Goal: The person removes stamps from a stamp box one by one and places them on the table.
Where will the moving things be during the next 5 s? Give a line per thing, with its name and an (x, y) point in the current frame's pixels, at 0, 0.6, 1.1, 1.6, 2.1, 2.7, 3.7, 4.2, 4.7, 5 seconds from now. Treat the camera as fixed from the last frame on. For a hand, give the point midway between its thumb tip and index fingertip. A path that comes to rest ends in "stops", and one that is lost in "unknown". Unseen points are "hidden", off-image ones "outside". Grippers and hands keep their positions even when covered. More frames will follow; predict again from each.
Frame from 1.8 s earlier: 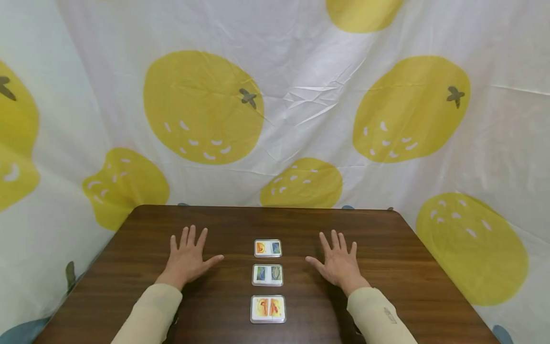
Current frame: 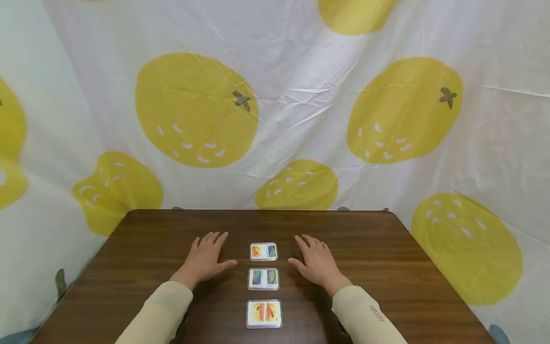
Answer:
left hand: (236, 243) (246, 242) (251, 243) (255, 245) stops
right hand: (295, 243) (287, 239) (279, 242) (275, 243) (272, 245) (271, 247) (271, 247) (272, 247) (274, 246) (277, 245)

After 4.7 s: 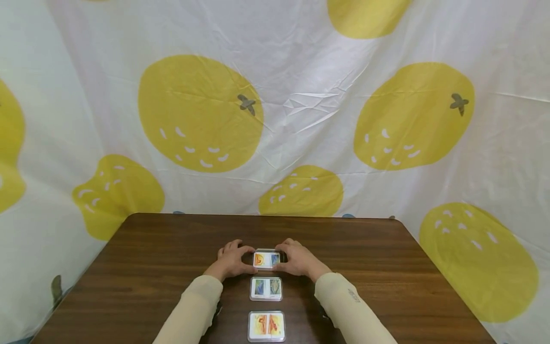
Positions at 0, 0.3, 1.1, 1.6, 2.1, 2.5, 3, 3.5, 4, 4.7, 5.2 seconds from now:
clear plastic box lid: (270, 257) (274, 256) (299, 252) (317, 254) (327, 257) (329, 261) stops
right hand: (277, 253) (280, 252) (306, 248) (322, 251) (332, 253) (334, 256) (334, 257) (326, 248) (311, 246) (290, 243) (287, 243)

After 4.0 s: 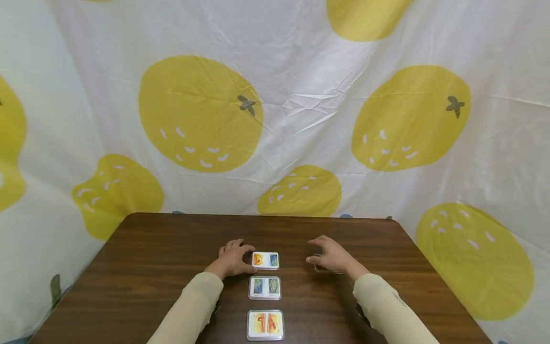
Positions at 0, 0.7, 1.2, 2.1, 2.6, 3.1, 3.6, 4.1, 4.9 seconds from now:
right hand: (309, 245) (289, 243) (286, 242) (280, 246) stops

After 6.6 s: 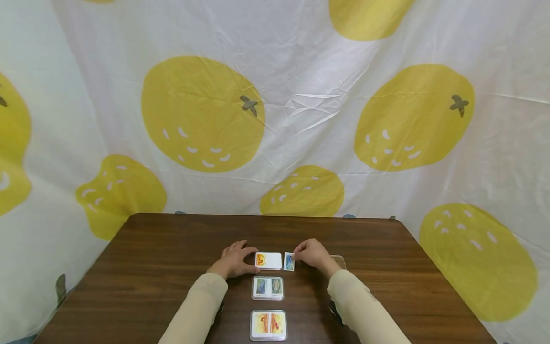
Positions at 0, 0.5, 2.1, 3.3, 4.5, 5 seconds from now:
right hand: (296, 252) (295, 252) (294, 252) (291, 249) (275, 248) (272, 248)

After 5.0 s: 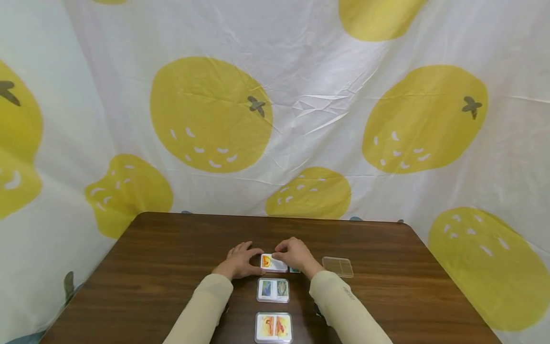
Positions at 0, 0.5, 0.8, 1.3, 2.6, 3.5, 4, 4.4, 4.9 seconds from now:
orange and yellow postage stamp: (266, 261) (266, 261) (266, 261) (267, 260) (272, 257) (272, 257) (278, 254) (289, 251) (300, 253)
right hand: (278, 249) (277, 250) (276, 250) (277, 251) (279, 251) (279, 250) (285, 248) (296, 245) (306, 246)

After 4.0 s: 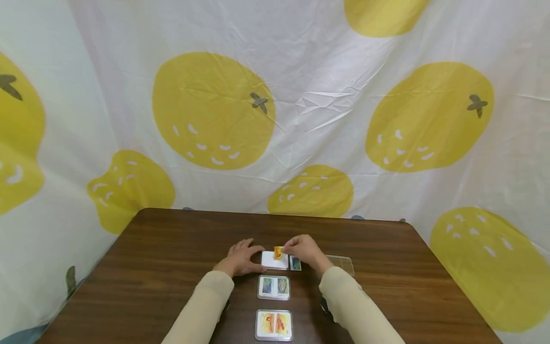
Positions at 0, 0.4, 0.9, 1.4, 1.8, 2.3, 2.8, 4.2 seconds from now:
orange and yellow postage stamp: (279, 252) (291, 249) (301, 251) (309, 257) (310, 260) (310, 262) stops
right hand: (286, 246) (297, 243) (308, 245) (315, 249) (315, 252) (314, 255) (314, 255) (309, 254)

